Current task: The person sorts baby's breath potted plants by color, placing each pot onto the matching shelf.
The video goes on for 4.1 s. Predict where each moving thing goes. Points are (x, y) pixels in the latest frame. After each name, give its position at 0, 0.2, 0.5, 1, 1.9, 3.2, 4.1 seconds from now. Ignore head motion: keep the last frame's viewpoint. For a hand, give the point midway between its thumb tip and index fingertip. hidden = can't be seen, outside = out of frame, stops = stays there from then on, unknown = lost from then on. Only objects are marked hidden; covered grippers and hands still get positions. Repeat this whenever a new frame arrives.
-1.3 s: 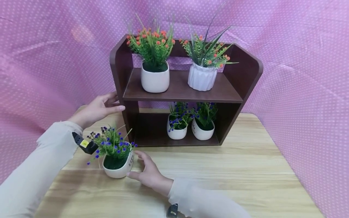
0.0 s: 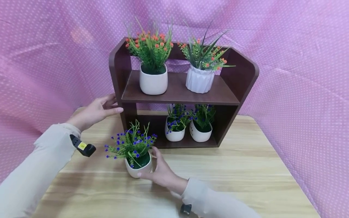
white pot of blue flowers: (137, 159) (137, 158) (136, 158) (137, 158) (148, 150) (148, 124) (146, 124)
right hand: (142, 158) (138, 160) (135, 160) (136, 161) (147, 153) (145, 130) (144, 129)

